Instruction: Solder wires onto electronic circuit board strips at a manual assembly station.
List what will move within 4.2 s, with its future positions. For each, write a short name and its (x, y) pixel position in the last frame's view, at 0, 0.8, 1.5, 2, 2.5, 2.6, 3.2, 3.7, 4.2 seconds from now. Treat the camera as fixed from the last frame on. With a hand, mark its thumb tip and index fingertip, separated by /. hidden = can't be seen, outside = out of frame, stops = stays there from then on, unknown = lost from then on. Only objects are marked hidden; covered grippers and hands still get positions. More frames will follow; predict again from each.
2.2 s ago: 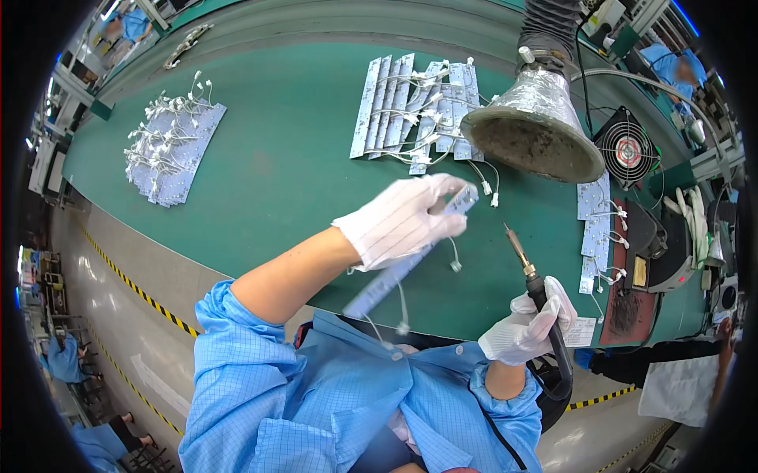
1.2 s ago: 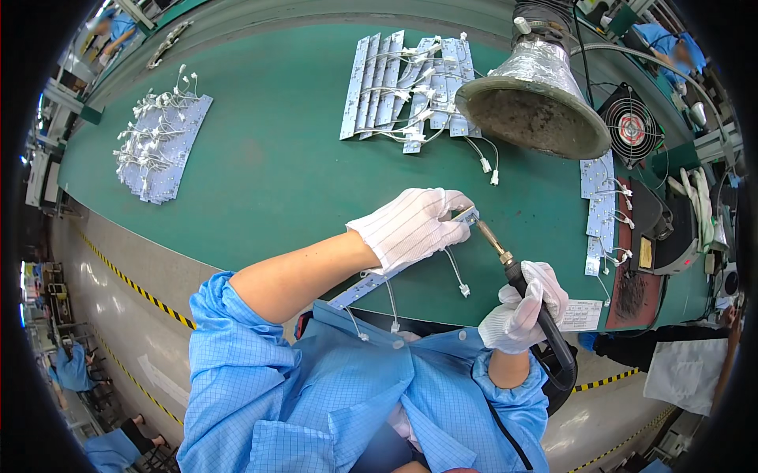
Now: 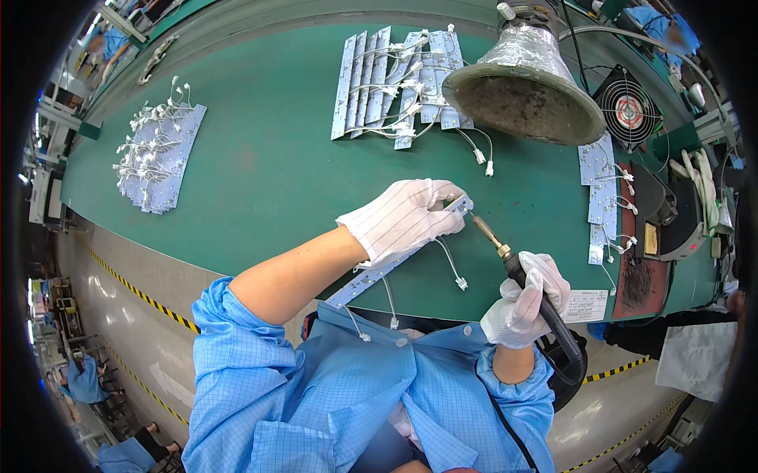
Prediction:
soldering iron with black handle: (520, 276) (540, 269) (524, 253) hidden hidden hidden (523, 247) (501, 267) (497, 264)
pale blue circuit strip with three white wires: (402, 253) (311, 190) (259, 98) stops
pale blue circuit strip with three white wires: (343, 86) (343, 86) (343, 86) (352, 63) (371, 112) (375, 124) (406, 212) (454, 201) (450, 199)
left hand: (457, 222)/(458, 206) (325, 205)/(328, 175) (370, 101)/(339, 100) (374, 72)/(371, 60) (420, 180)/(420, 175) (449, 202)/(462, 200) (432, 227)/(422, 231) (441, 227)/(436, 221) (437, 223)/(433, 224)
right hand: (513, 276)/(535, 268) (538, 270)/(543, 251) (544, 260)/(539, 238) (509, 203)/(504, 194) (478, 138)/(477, 127) (476, 130)/(476, 118) (524, 247)/(530, 224) (496, 272)/(506, 251) (496, 271)/(508, 248)

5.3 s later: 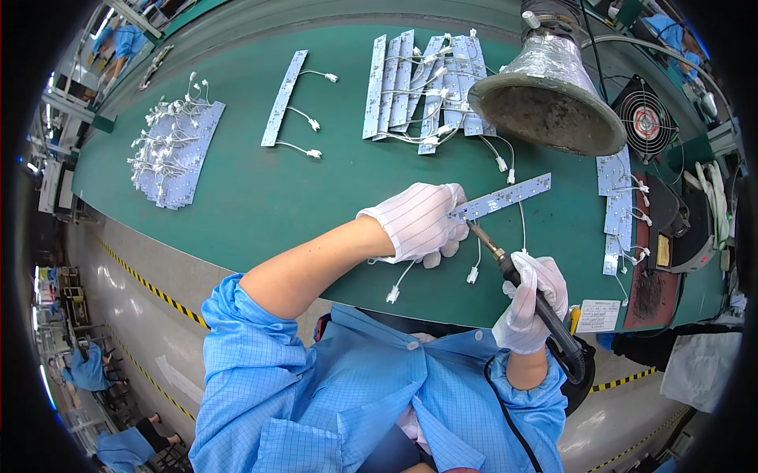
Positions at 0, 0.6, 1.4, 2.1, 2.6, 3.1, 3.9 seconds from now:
soldering iron with black handle: (515, 278) (545, 275) (519, 279) (524, 279) (521, 285) (520, 283) (533, 282)
pale blue circuit strip with three white wires: (476, 208) (443, 239) (451, 224) (447, 225) (447, 226) (446, 227) (421, 256)
left hand: (459, 231)/(453, 229) (466, 257)/(461, 208) (471, 230)/(454, 212) (466, 241)/(453, 212) (467, 241)/(453, 214) (466, 241)/(451, 213) (478, 226)/(473, 211)
right hand: (522, 281)/(525, 263) (553, 282)/(554, 265) (521, 278)/(532, 263) (541, 283)/(533, 270) (531, 290)/(533, 272) (529, 289)/(533, 269) (546, 288)/(544, 273)

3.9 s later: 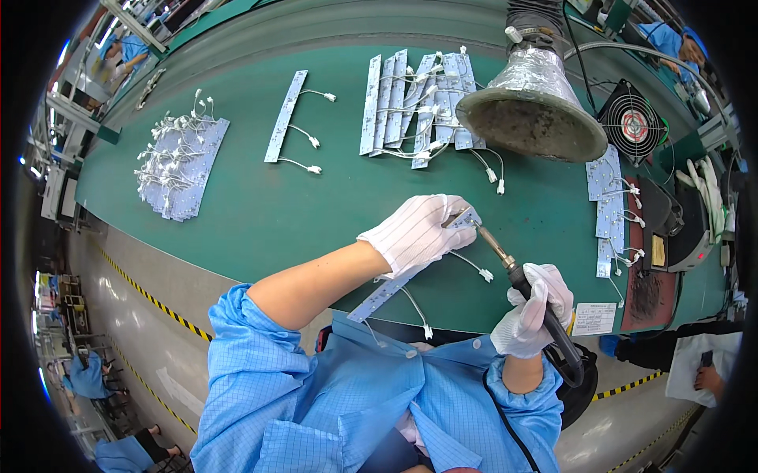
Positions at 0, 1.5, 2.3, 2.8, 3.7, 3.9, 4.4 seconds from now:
soldering iron with black handle: (523, 286) (531, 282) (524, 282) (538, 276) (535, 268) stops
pale blue circuit strip with three white wires: (416, 266) (415, 266) (415, 266) (405, 262) (275, 116) stops
pale blue circuit strip with three white wires: (370, 105) (370, 105) (370, 105) (370, 105) (370, 105) (370, 105) (369, 86)
left hand: (469, 235)/(464, 221) (469, 237)/(463, 222) (471, 236)/(462, 224) (424, 269)/(414, 220) (288, 103)/(276, 104) (266, 92)/(259, 90) (377, 105)/(360, 102)
right hand: (536, 291)/(534, 277) (532, 284)/(540, 267) (535, 290)/(536, 267) (544, 284)/(548, 265) (546, 265)/(542, 251) stops

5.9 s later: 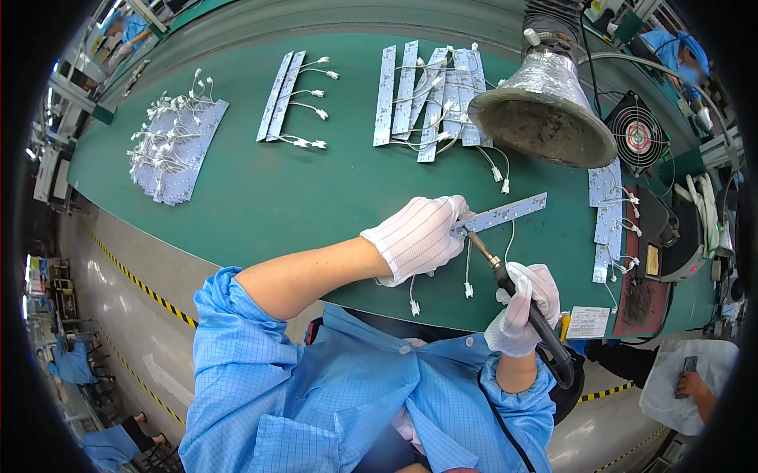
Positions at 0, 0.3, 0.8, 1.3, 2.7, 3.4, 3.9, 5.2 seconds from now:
soldering iron with black handle: (512, 289) (516, 291) (508, 290) (525, 290) (523, 296) (527, 300) (526, 298) (531, 295)
pale blue circuit strip with three white wires: (471, 223) (471, 223) (470, 223) (455, 254) (454, 251) (452, 252) (452, 251) (417, 279)
left hand: (460, 239)/(456, 218) (460, 239)/(456, 221) (459, 243)/(455, 220) (437, 265)/(427, 233) (466, 253)/(459, 234) (466, 259)/(460, 235) (466, 257)/(459, 235) (472, 248)/(462, 235)
right hand: (517, 290)/(521, 272) (515, 290)/(521, 277) (508, 294)/(520, 277) (528, 295)/(533, 278) (529, 292)/(536, 289) (531, 296)/(542, 293) (532, 290)/(541, 292) (535, 290)/(551, 281)

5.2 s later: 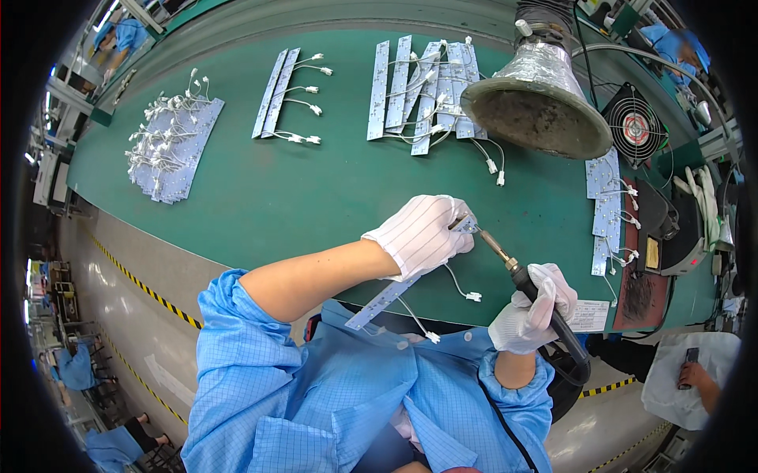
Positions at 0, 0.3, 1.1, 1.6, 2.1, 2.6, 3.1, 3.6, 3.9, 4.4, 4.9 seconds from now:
soldering iron with black handle: (528, 287) (522, 285) (528, 286) (525, 284) (524, 284) (540, 282) (540, 276) (531, 266) (528, 268) (528, 267) (538, 268)
pale blue circuit strip with three white wires: (413, 273) (413, 274) (413, 272) (413, 271) (413, 271) (408, 268) (278, 110) (266, 92) stops
pale blue circuit strip with three white wires: (378, 90) (378, 90) (378, 90) (378, 90) (378, 90) (378, 90) (378, 90) (378, 90) (378, 90) (378, 90) (377, 66)
left hand: (468, 241)/(458, 228) (468, 242)/(460, 228) (467, 249)/(463, 228) (466, 247)/(462, 230) (462, 246)/(461, 237) (460, 243)/(451, 204) (289, 122)/(278, 115) (262, 93)/(262, 90) (262, 99)/(259, 98) (389, 105)/(354, 94) (386, 91)/(382, 86)
right hand: (532, 282)/(549, 274) (523, 278)/(537, 275) (531, 279)/(545, 276) (531, 277)/(541, 279) (529, 278)/(540, 279) (539, 280)/(549, 276) (548, 274)/(549, 261) (541, 263)/(540, 255) (537, 261)/(544, 257) (530, 261)/(536, 252) (547, 260)/(541, 250)

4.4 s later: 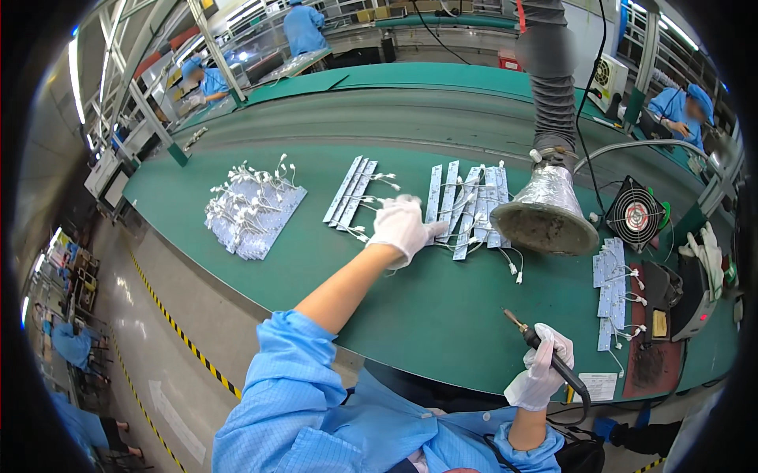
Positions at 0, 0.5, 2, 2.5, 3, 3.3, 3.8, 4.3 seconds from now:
soldering iron with black handle: (537, 343) (544, 342) (521, 351) (521, 355) (517, 355) (529, 355) (535, 357) (526, 353)
pale blue circuit strip with three white wires: (434, 201) (430, 188) (494, 307) (494, 306) (494, 306) (486, 311) (475, 319) (476, 320)
left hand: (437, 220)/(411, 208) (435, 209)/(433, 204) (487, 321)/(487, 309) (486, 320)/(487, 311) (484, 320)/(486, 310) (477, 325)/(469, 313) (487, 326)/(484, 312) (487, 323)/(484, 314)
right hand: (539, 338)/(542, 330) (551, 335)/(547, 328) (528, 354)/(528, 341) (525, 356)/(530, 345) (522, 356)/(525, 345) (525, 353)/(537, 344) (537, 355)/(542, 346) (533, 355)/(535, 348)

